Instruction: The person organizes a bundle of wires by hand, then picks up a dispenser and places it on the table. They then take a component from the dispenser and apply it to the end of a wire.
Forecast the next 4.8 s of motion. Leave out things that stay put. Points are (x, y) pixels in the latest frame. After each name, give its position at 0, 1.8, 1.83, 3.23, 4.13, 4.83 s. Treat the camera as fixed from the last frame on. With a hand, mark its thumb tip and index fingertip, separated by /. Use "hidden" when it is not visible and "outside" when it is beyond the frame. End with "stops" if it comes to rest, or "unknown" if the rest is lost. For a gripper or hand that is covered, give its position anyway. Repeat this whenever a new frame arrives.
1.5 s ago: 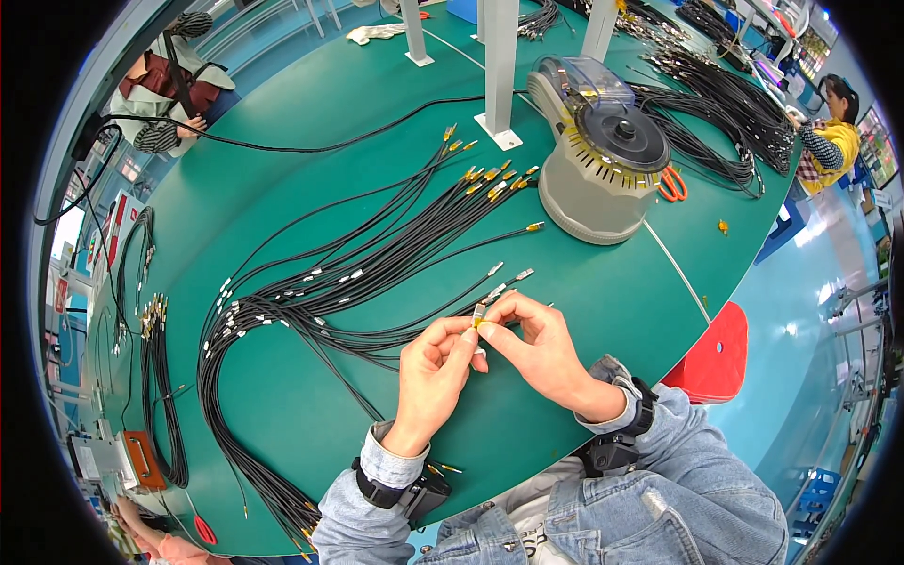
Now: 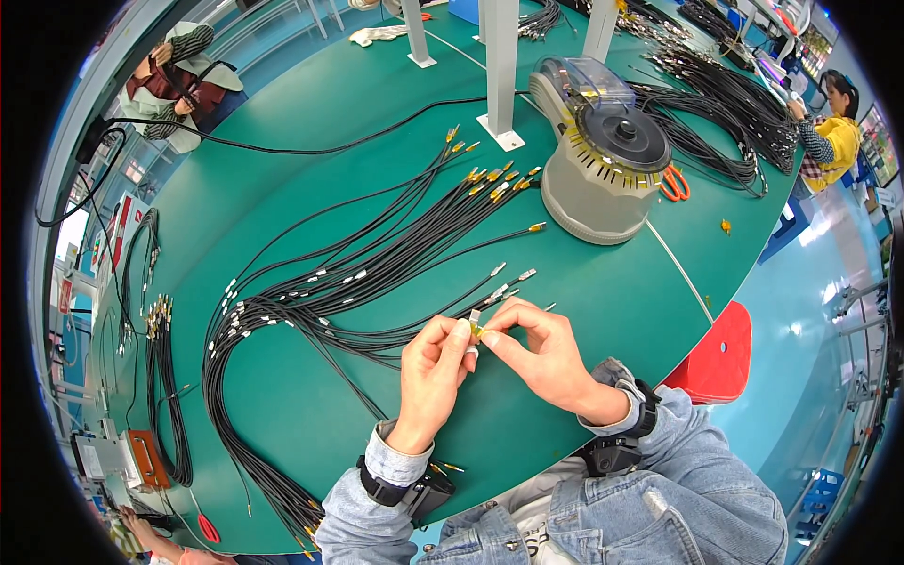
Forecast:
right hand: (488, 340)/(485, 338) (485, 332)/(482, 332) (485, 332)/(482, 332) (483, 331)/(479, 332) (482, 330)/(475, 328) (477, 327)/(468, 326)

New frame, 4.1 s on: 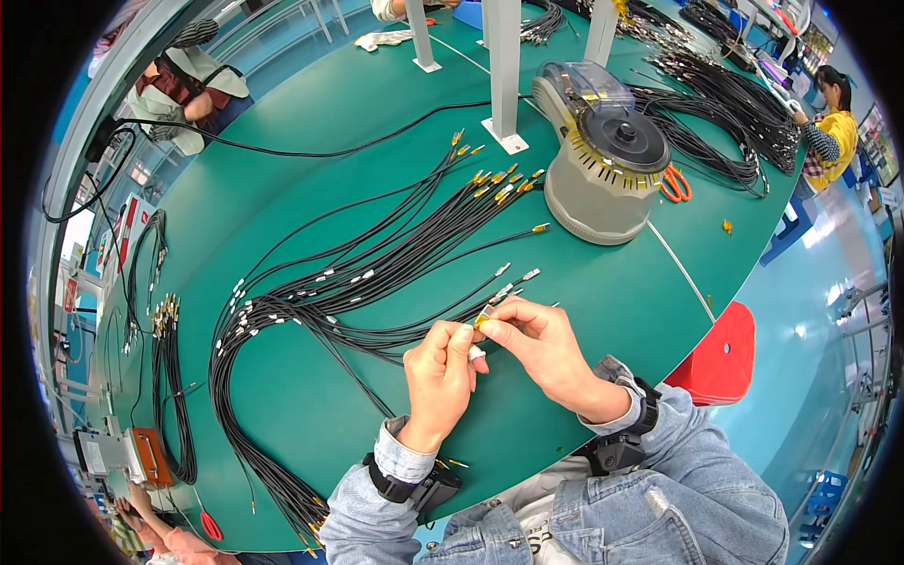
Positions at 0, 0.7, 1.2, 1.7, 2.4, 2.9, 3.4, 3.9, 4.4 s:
black cable with metal connector: (391, 360) (391, 364) (397, 366) (403, 374) (429, 386) (500, 386) stops
small yellow tape strip: (480, 321) (481, 327) (491, 326) (499, 335) (527, 401) (521, 383) stops
small yellow tape strip: hidden hidden hidden hidden hidden (658, 174) (656, 190) (534, 307) (514, 320)
left hand: (464, 327)/(477, 339) (467, 328)/(481, 347) (486, 338)/(478, 340) (496, 344)/(490, 343) (508, 395)/(502, 389) (502, 347)/(498, 331) (506, 333)/(500, 324) (506, 317)/(502, 308) (506, 326)/(503, 314)
right hand: (487, 328)/(480, 326) (483, 325)/(474, 324) (506, 313)/(494, 328) (498, 318)/(502, 337) (590, 280)/(580, 266) (668, 164)/(664, 174) (669, 194)/(663, 202) (542, 315)/(542, 319) (519, 331)/(520, 329)

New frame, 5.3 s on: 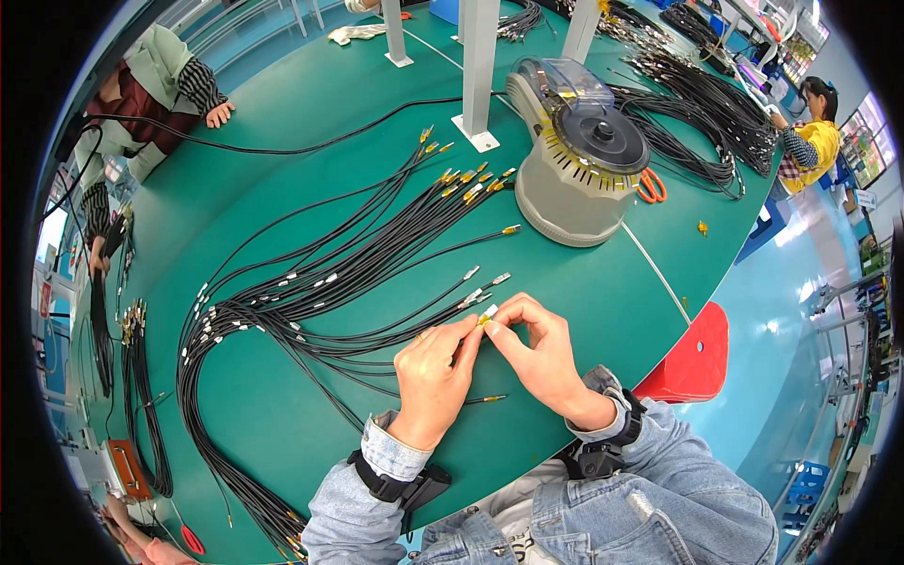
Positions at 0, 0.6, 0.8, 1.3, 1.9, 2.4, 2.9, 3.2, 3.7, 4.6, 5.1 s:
right hand: (490, 328)/(494, 330) (491, 327)/(495, 329) (491, 325)/(494, 328) (489, 327)/(492, 327) (490, 332)/(489, 331) (489, 333)/(488, 332) (494, 332)/(492, 336) (496, 334)/(493, 337) (494, 332)/(494, 333) (487, 329)/(482, 331) (481, 327)/(476, 329)

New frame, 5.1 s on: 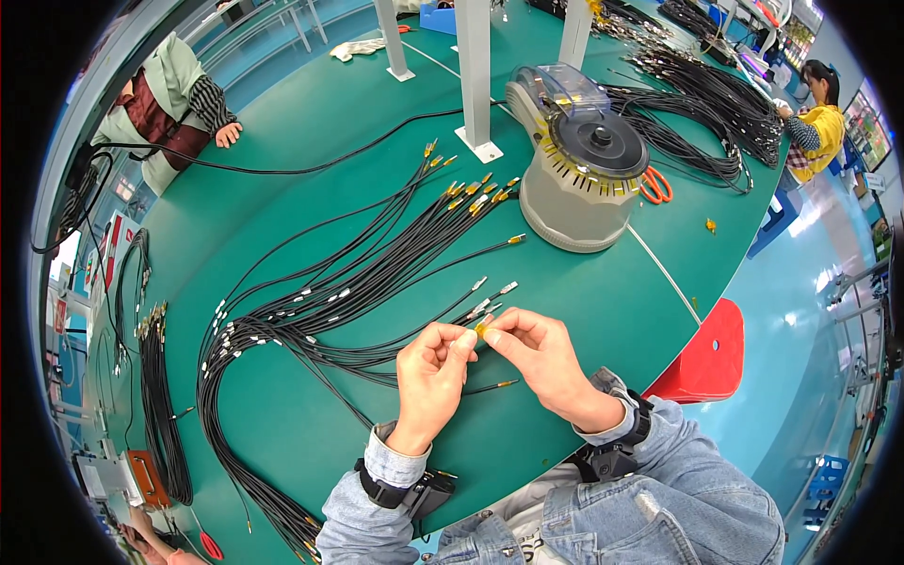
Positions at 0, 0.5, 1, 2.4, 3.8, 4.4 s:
black cable with metal connector: (387, 376) (385, 373) (383, 376) (382, 381) (420, 385) (495, 409)
small yellow tape strip: (480, 329) (481, 327) (479, 329) (479, 319) (513, 369) (507, 399)
left hand: (471, 335)/(471, 339) (471, 333)/(472, 340) (469, 337)/(474, 342) (468, 337)/(476, 348) (501, 367)/(497, 360) (486, 357)/(481, 343)
right hand: (488, 336)/(484, 338) (490, 334)/(485, 334) (486, 334)/(482, 336) (478, 327)/(474, 320) (557, 291)/(551, 286) (639, 170)/(632, 178)

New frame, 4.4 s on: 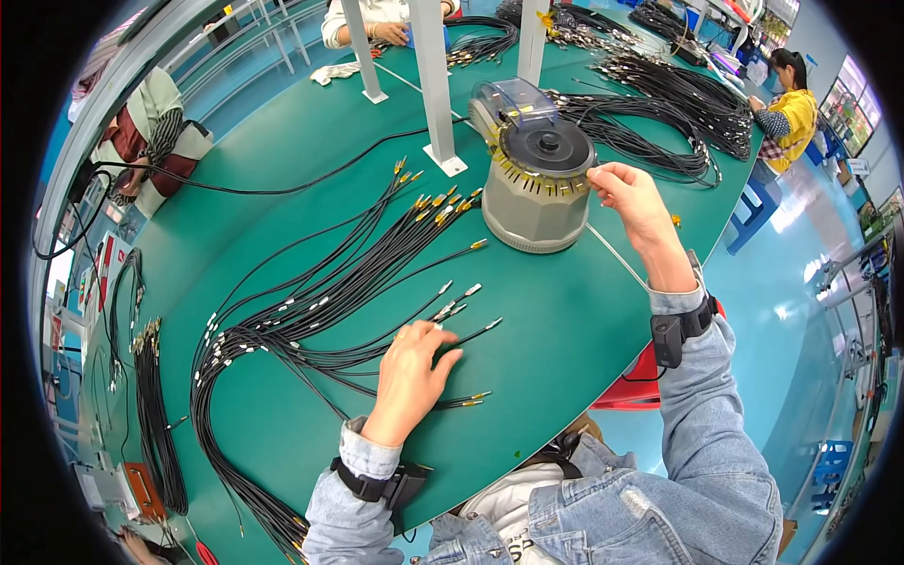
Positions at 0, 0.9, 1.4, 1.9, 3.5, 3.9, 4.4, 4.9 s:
black cable with metal connector: (460, 342) (381, 381) stops
small yellow tape strip: (585, 178) (492, 331) (478, 334) (474, 331) (474, 329) (470, 327) stops
left hand: (456, 355)/(450, 341) (470, 337)/(473, 334) (467, 341)/(467, 335) (466, 341)/(466, 334) (464, 340)/(467, 329) (459, 339)/(460, 325) (455, 337)/(455, 322) (456, 334)/(458, 333)
right hand: (591, 169)/(587, 178) (494, 336)/(495, 336) (483, 338)/(482, 338) (480, 335)/(480, 337) (481, 337)/(480, 334) (478, 335)/(476, 330) (471, 334)/(467, 328) (470, 333)/(468, 336)

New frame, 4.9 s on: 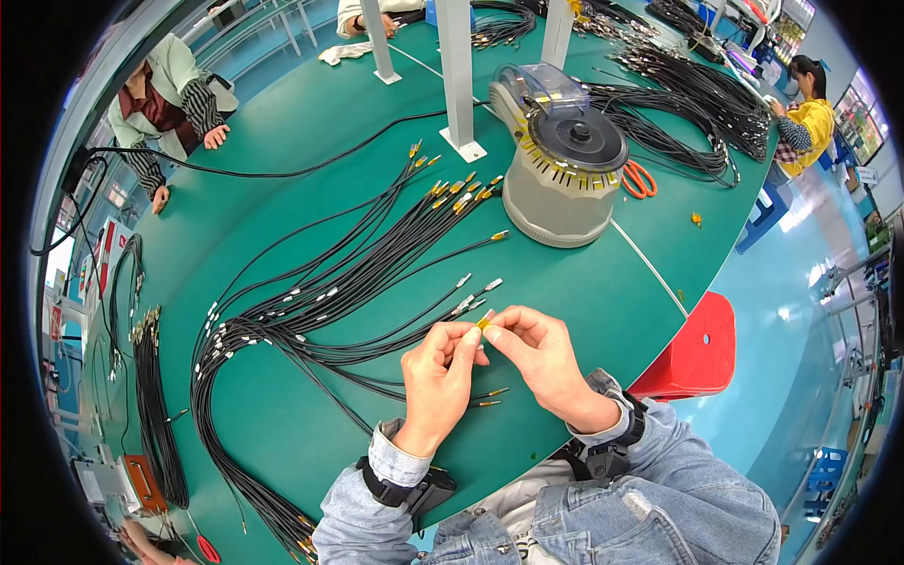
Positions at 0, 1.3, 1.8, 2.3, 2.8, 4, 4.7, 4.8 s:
black cable with metal connector: (393, 383) (395, 384) (396, 382) (389, 383) (393, 384) (404, 377) (462, 375) (462, 375)
small yellow tape strip: (483, 323) (486, 327) (487, 325) (488, 329) (485, 325) (517, 373) stops
left hand: (475, 333)/(475, 332) (475, 329)/(475, 329) (476, 334)/(477, 339) (481, 338)/(482, 337) (476, 337)/(477, 340) (505, 368)/(504, 360) (462, 329)/(457, 318) (463, 326)/(458, 315)
right hand: (490, 332)/(487, 335) (494, 336)/(487, 337) (492, 334)/(488, 337) (496, 331)/(490, 332) (494, 332)/(489, 330) (575, 266)/(566, 265) (610, 173)/(606, 180) (615, 170)/(610, 177)

